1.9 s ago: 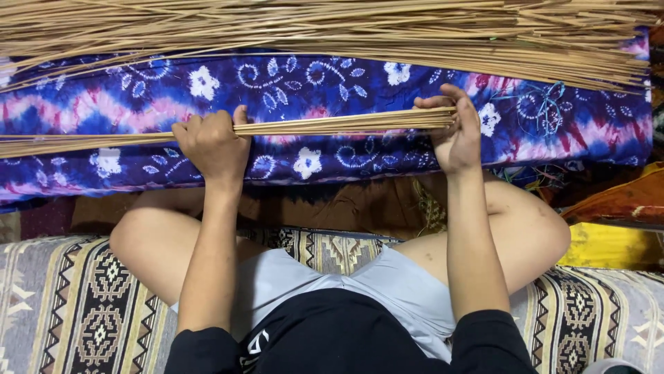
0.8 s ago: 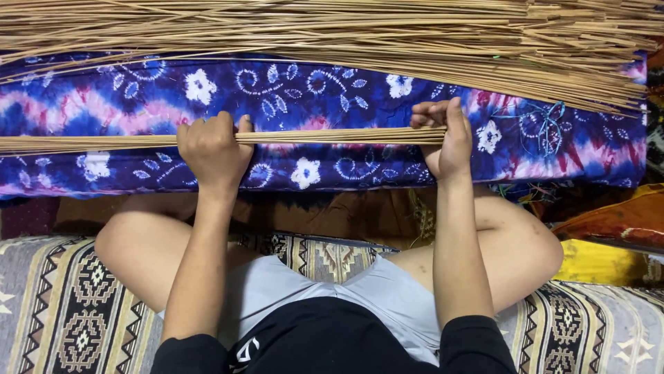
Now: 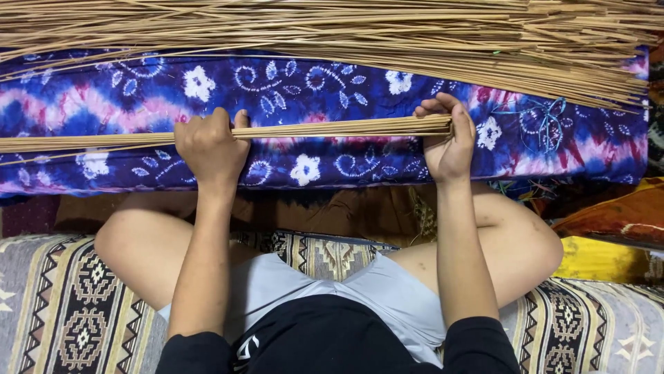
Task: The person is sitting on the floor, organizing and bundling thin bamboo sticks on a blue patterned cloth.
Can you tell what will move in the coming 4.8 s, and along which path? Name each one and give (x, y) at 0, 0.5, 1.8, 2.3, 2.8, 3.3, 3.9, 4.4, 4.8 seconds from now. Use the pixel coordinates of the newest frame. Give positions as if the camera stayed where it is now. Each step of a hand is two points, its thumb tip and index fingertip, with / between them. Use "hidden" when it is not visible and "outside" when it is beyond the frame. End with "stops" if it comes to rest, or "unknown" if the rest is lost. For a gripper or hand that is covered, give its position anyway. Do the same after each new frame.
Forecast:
right hand: (460, 106)/(440, 95) (441, 120)/(426, 111) (421, 122)/(425, 120) (431, 117)/(431, 125) (479, 129)/(457, 138) (438, 119)/(443, 116) (417, 126)/(424, 124) (409, 131)/(420, 136) (412, 129)/(423, 137)

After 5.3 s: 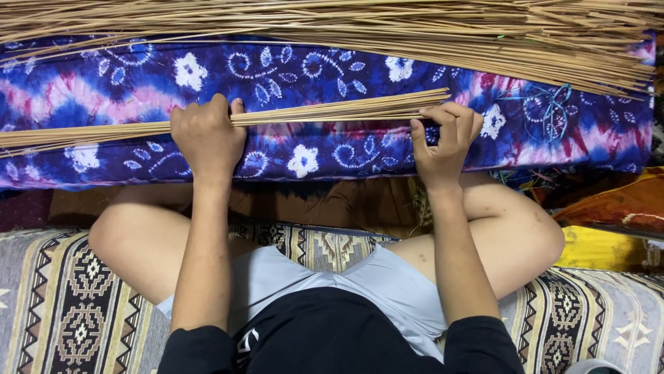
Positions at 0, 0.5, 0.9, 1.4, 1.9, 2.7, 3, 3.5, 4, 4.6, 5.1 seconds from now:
left hand: (236, 103)/(223, 117) (236, 102)/(222, 117) (236, 104)/(224, 117) (236, 105)/(224, 119) (237, 106)/(224, 119) (236, 104)/(224, 119) (234, 102)/(223, 118) (236, 102)/(224, 117) (236, 102)/(223, 116) (250, 116)/(228, 114) (267, 128)/(236, 119)
right hand: (410, 117)/(422, 116) (388, 104)/(394, 104) (394, 106)/(394, 106) (399, 103)/(399, 108) (395, 106)/(397, 112) (386, 120)/(387, 126) (402, 114)/(398, 127) (399, 100)/(406, 95) (435, 98)/(437, 102) (490, 92)/(485, 92) (475, 89)/(466, 98)

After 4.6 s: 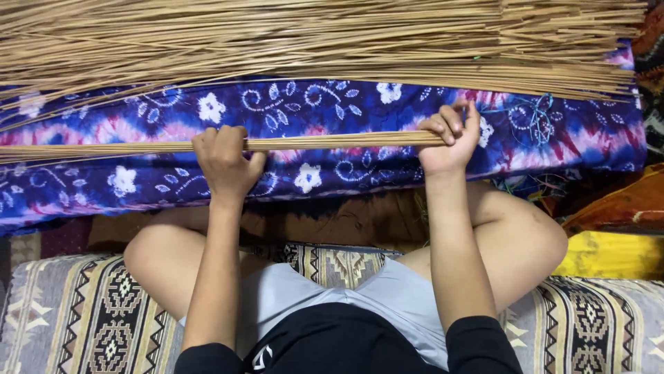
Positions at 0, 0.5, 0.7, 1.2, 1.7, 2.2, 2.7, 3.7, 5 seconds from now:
left hand: (263, 140)/(244, 139) (276, 148)/(250, 143) (275, 144)/(253, 139) (257, 146)/(252, 150) (278, 147)/(249, 146) (275, 147)/(248, 145) (273, 148)/(249, 147) (270, 141)/(246, 141) (277, 144)/(260, 139)
right hand: (473, 103)/(467, 103) (459, 102)/(451, 110) (447, 104)/(432, 104) (479, 87)/(461, 98) (423, 103)/(398, 112) (398, 142)/(410, 128) (397, 132)/(405, 122) (393, 132)/(390, 129) (413, 130)/(405, 130)

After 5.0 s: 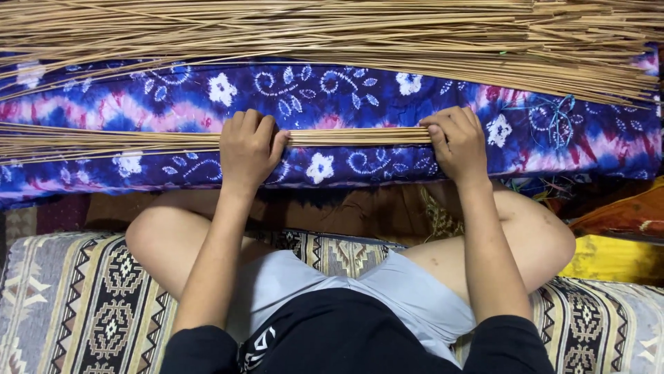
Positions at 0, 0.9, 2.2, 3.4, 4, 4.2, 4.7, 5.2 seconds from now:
single thin bamboo stick: hidden hidden (333, 93) (348, 190) (325, 177) (300, 202) (366, 180) (292, 194)
left hand: (289, 130)/(270, 124) (305, 92)/(295, 62) (227, 98)/(212, 111) (263, 196)/(252, 207) (248, 188)/(240, 200) (305, 199)/(296, 201) (242, 200)/(226, 209) (249, 202)/(243, 209)
right hand: (431, 125)/(421, 124) (417, 88)/(418, 72) (456, 101)/(472, 104) (403, 195)/(401, 189) (402, 179)/(411, 178) (361, 195)/(367, 193) (416, 184)/(422, 184) (398, 185)/(406, 185)

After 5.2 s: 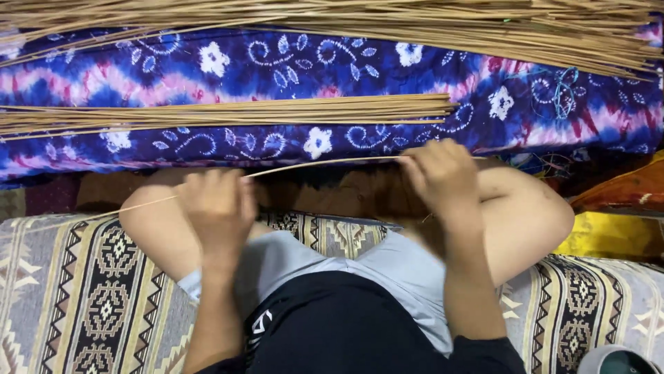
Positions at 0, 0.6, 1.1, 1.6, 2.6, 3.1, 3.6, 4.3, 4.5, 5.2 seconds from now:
small bundle of bamboo sticks: (234, 113) (234, 113) (234, 113) (234, 113) (242, 118) (240, 118) (243, 127) (250, 124) stops
single thin bamboo stick: (290, 167) (294, 175) (327, 178) (281, 145) hidden hidden hidden hidden hidden hidden
left hand: (246, 176)/(239, 183) (327, 174)/(318, 177) (312, 175)/(302, 183) (255, 148)/(241, 159) (288, 123)/(270, 102) (292, 125)/(269, 109) (249, 107)/(246, 130) (258, 126)/(271, 127) (287, 104)/(281, 120) (267, 130)/(240, 117)
right hand: (399, 158)/(407, 158) (345, 172)/(350, 169) (341, 180)/(349, 178) (385, 138)/(386, 140) (417, 135)/(422, 115) (430, 130)/(436, 110) (461, 133)/(508, 47) (480, 74)/(430, 59) (427, 95)/(423, 76) (418, 124)/(438, 107)

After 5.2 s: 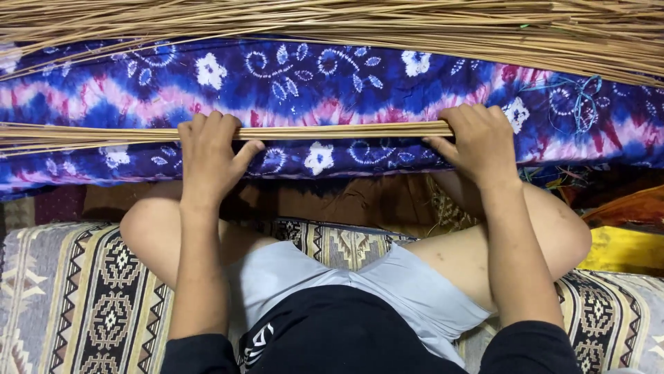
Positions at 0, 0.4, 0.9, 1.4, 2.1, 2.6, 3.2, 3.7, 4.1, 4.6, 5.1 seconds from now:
single thin bamboo stick: hidden hidden hidden hidden (317, 70) (320, 70) (321, 54) (326, 55) (325, 53) (252, 156) (236, 184)
left hand: (263, 144)/(235, 131) (260, 141)/(235, 135) (272, 109)/(261, 96) (311, 76)/(293, 40) (302, 72)/(288, 68) (302, 72)/(287, 69) (292, 57)/(274, 67) (287, 61)/(274, 61) (214, 59)/(199, 64) (254, 164)/(249, 165) (272, 185)/(260, 184)
right hand: (423, 136)/(445, 118) (434, 144)/(443, 122) (429, 113)/(433, 92) (402, 74)/(409, 50) (410, 70)/(413, 63) (414, 70)/(417, 66) (419, 62)/(420, 61) (442, 60)/(433, 55) (481, 69)/(489, 73) (429, 146)/(440, 149) (390, 179)/(395, 179)

